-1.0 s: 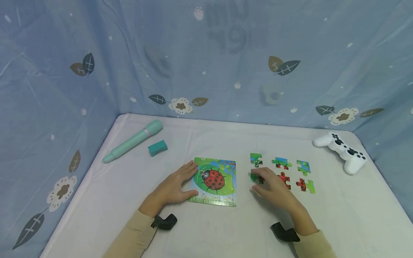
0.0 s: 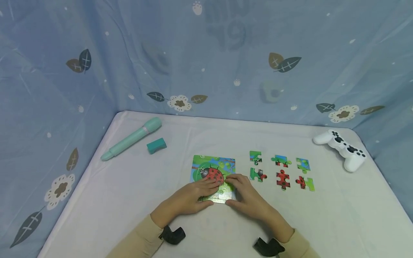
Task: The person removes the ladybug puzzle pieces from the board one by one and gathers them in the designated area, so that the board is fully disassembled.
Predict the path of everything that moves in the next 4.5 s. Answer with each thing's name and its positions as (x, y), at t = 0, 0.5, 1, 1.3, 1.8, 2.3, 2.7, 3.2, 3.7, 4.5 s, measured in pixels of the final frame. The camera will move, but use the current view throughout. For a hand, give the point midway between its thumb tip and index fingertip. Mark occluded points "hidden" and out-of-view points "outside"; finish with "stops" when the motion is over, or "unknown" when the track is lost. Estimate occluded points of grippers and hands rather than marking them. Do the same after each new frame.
light green corner puzzle piece: (226, 193) (226, 192) (230, 188) (248, 186) (294, 195) (312, 205) stops
right hand: (226, 192) (226, 191) (232, 187) (252, 185) (296, 195) (312, 206) (312, 206) (314, 201) (273, 195) (213, 193)

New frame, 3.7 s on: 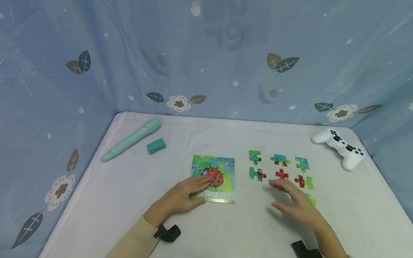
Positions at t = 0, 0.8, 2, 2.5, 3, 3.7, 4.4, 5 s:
green and white edge puzzle piece with ladybug legs: (212, 192) (211, 191) (212, 190) (231, 186) (272, 193) (286, 197) stops
right hand: (272, 194) (213, 193) (213, 190) (234, 187) (276, 195) (290, 200) (289, 199) (266, 190)

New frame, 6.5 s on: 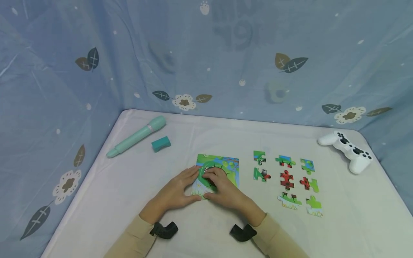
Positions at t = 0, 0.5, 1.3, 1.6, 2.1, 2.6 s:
pale blue and green corner puzzle piece: (200, 188) (200, 188) (207, 181) (222, 180) (251, 189) (259, 195)
right hand: (204, 187) (204, 187) (210, 180) (224, 179) (254, 188) (261, 194)

